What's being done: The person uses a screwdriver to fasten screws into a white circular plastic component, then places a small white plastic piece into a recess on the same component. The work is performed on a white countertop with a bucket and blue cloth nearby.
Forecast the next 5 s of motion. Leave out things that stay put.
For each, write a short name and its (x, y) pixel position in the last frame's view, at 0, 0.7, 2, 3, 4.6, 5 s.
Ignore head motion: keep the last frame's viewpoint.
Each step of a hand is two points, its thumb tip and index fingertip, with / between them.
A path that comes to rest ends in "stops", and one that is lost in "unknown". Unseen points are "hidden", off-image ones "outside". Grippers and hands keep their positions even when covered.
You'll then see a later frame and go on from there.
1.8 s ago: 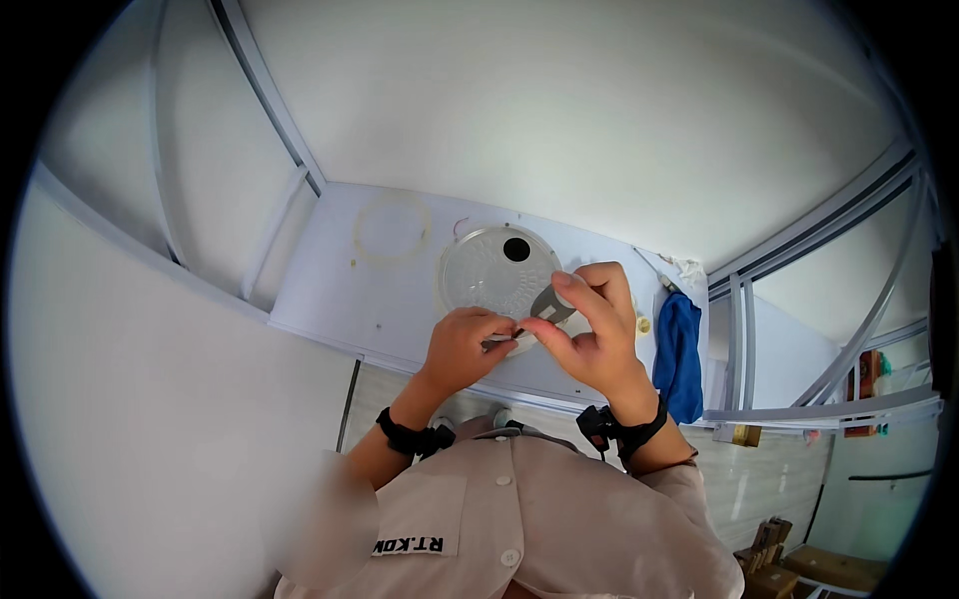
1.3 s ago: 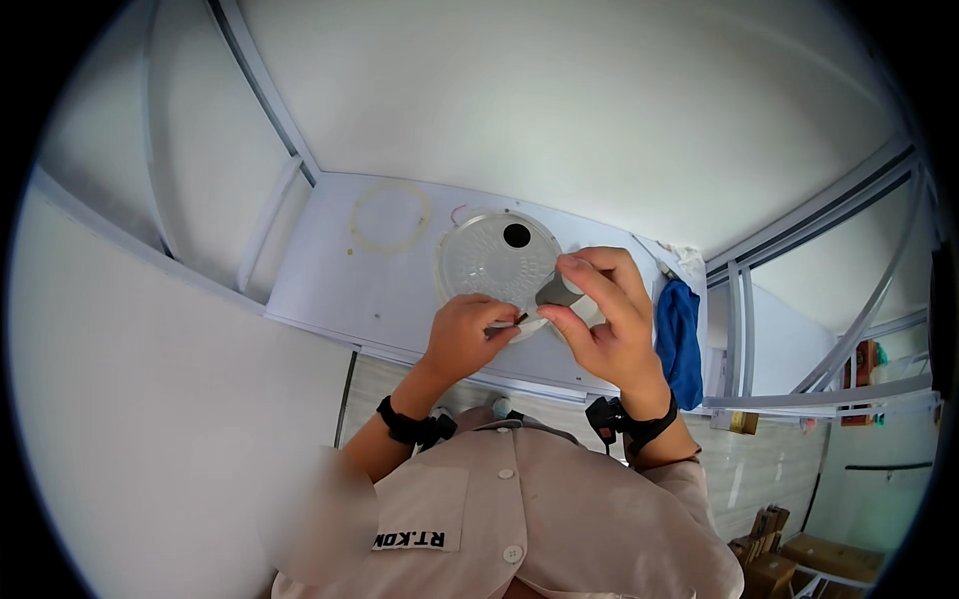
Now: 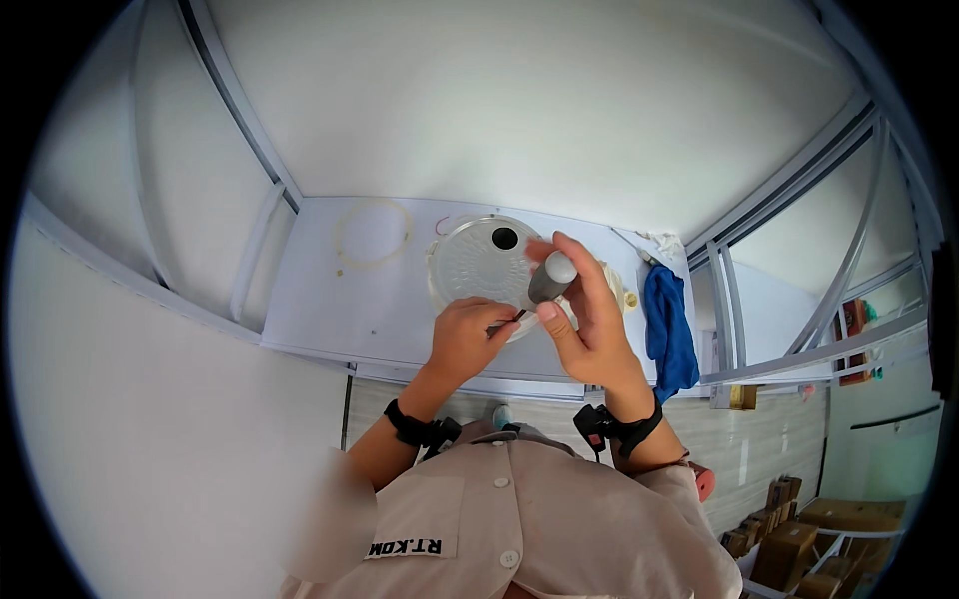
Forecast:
gray-handled screwdriver: (547, 282) (582, 282) (697, 358) (682, 335) (662, 335) (662, 335)
curved white plastic handle: hidden hidden (588, 290) (574, 319) (666, 315) (679, 319)
left hand: (515, 324)/(510, 315) (512, 324)/(509, 314) (574, 333)/(566, 317) (562, 366)/(554, 351) (641, 364)/(640, 344) (608, 350)/(602, 337)
right hand: (531, 307)/(548, 239) (563, 300)/(616, 232) (666, 350)/(685, 327) (651, 363)/(652, 355) (641, 346)/(647, 325) (644, 330)/(644, 314)

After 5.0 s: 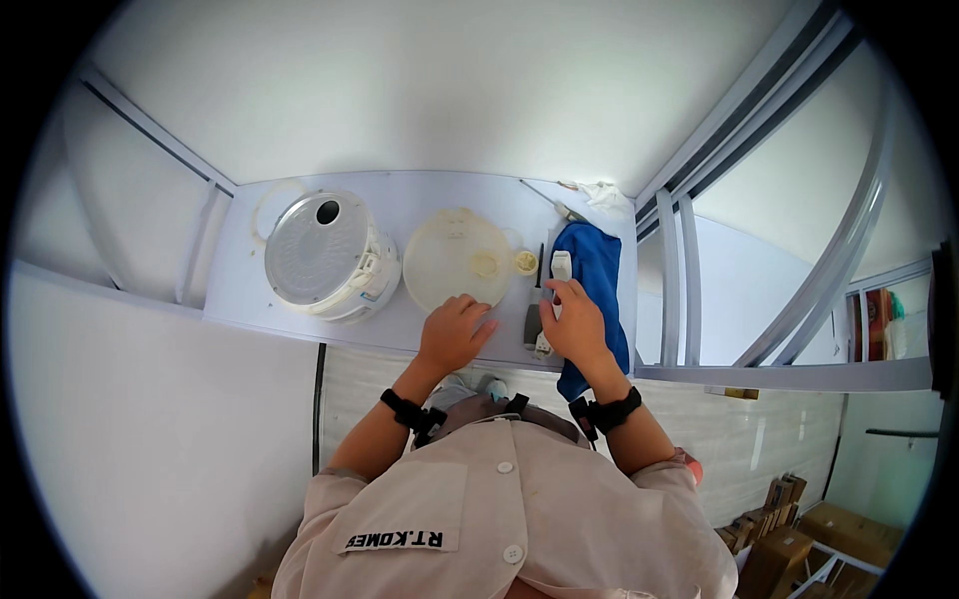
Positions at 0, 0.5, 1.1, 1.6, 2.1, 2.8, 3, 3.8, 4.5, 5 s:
curved white plastic handle: (556, 297) (537, 333) stops
small translucent sealing ring: (511, 240) (511, 240) hidden hidden hidden hidden hidden hidden (488, 285) (490, 282)
left hand: (494, 327)/(489, 311) (484, 329)/(483, 317) (477, 331)/(474, 326) (456, 316)/(451, 314) (439, 321)/(436, 320) (444, 322)/(442, 323) (445, 324)/(441, 322) (448, 324)/(444, 323) (476, 290)/(471, 285) (483, 287)/(476, 283)
right hand: (544, 304)/(548, 285) (516, 271)/(519, 255) (497, 269)/(523, 258) (511, 258)/(521, 257) (509, 251)/(525, 255) (527, 254)/(532, 256) (530, 250)/(534, 253) (527, 252)/(532, 251) (498, 303)/(498, 297) (501, 302)/(496, 297)

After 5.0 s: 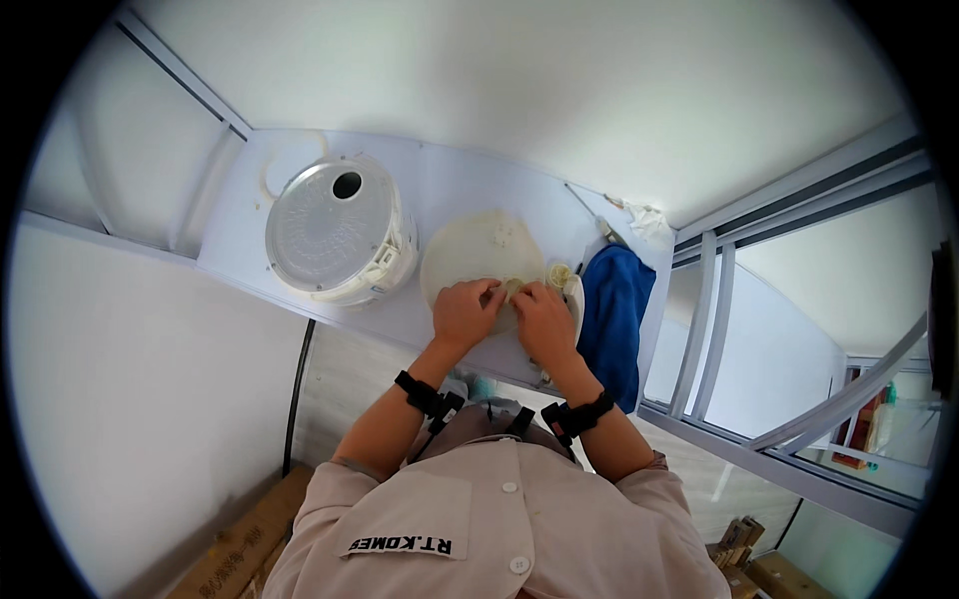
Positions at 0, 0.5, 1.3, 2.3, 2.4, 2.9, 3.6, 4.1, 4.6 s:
small round cream plastic cap: (559, 276) (559, 276) (559, 276) (554, 273) (555, 271) (550, 258) (533, 281) (536, 283) (529, 289)
left hand: (502, 293)/(495, 285) (499, 286)/(493, 283) (501, 297)/(503, 277) (514, 312)/(503, 280) stops
right hand: (518, 312)/(514, 305) (516, 310)/(509, 296) (517, 308)/(512, 301) (551, 283)/(566, 258) (551, 282)/(567, 257) (540, 274)/(557, 243) (525, 299)/(545, 262) (526, 302)/(539, 273) (531, 305)/(533, 279)

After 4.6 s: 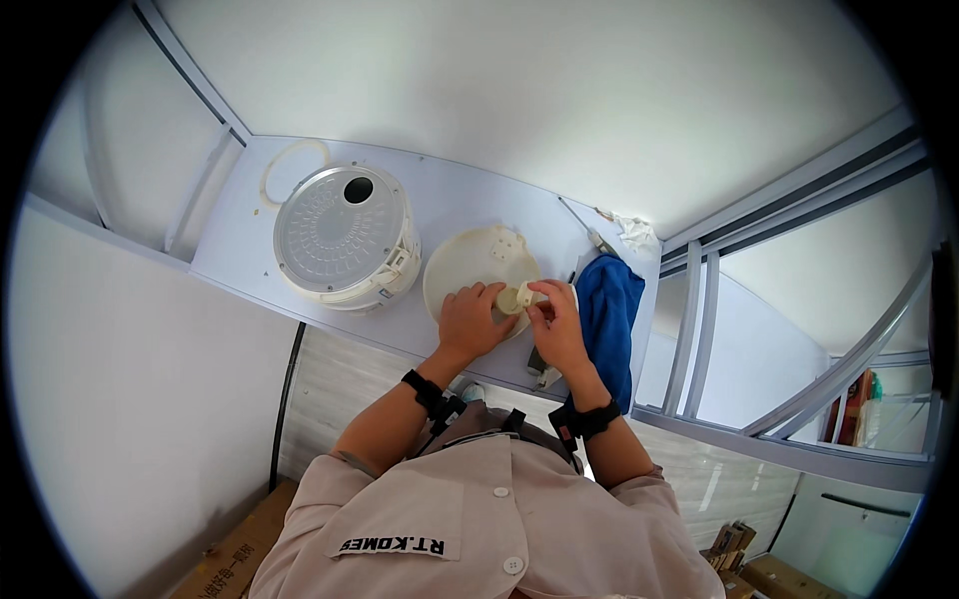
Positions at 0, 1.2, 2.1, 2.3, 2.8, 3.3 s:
right hand: (528, 312)/(531, 286) (523, 319)/(525, 292) (518, 313)/(513, 289) (516, 311)/(512, 289) (506, 307)/(519, 298) (507, 305)/(522, 282)

